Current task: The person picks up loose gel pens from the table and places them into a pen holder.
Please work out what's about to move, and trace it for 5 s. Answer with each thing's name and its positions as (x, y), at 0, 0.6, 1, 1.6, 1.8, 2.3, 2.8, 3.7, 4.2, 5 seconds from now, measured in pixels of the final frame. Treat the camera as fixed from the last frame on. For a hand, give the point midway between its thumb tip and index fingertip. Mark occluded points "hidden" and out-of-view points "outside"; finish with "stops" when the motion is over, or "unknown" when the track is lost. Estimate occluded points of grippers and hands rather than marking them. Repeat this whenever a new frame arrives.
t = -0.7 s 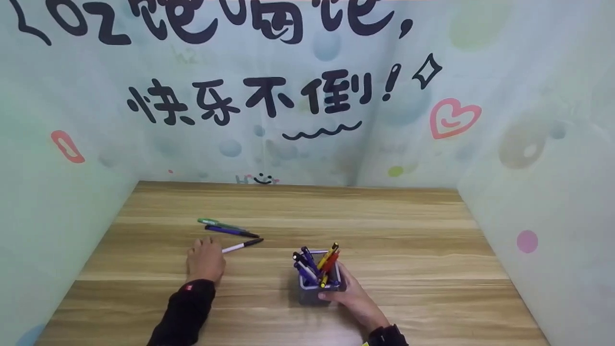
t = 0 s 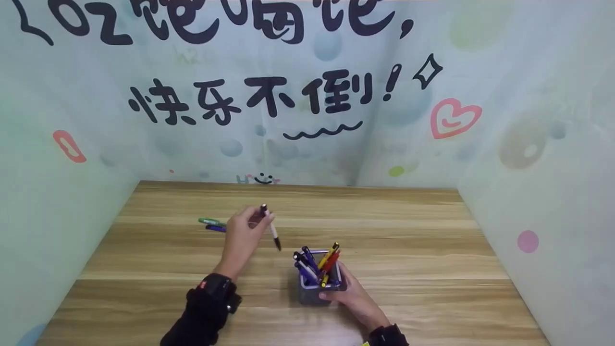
white gel pen with black grip: (272, 228) (323, 246) (325, 253) (311, 267) (308, 261) stops
blue gel pen with black grip: (219, 229) (219, 229) (219, 229) (219, 229) (219, 229) (219, 229) (229, 243) (267, 230) (305, 246) (309, 261)
left hand: (270, 208) (325, 224) (328, 232) (315, 233) (302, 226) (249, 230) (241, 234) (267, 215) (303, 231) (307, 244)

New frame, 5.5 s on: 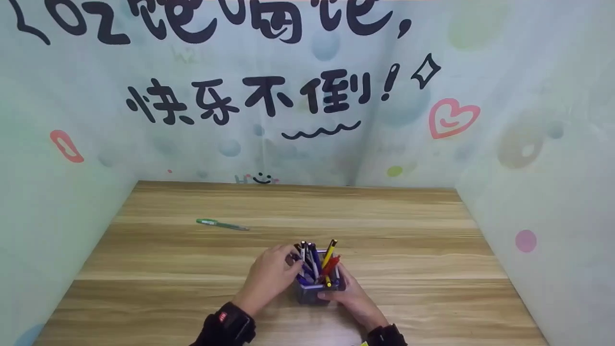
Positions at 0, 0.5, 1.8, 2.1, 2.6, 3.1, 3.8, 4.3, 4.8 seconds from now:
green gel pen: (223, 225) (223, 225) (239, 235) (276, 218) (310, 240) (314, 249) (309, 254) stops
left hand: (298, 251) (261, 243) (237, 227) (277, 210) (314, 227) (318, 237) (323, 247) (288, 254) (297, 261)

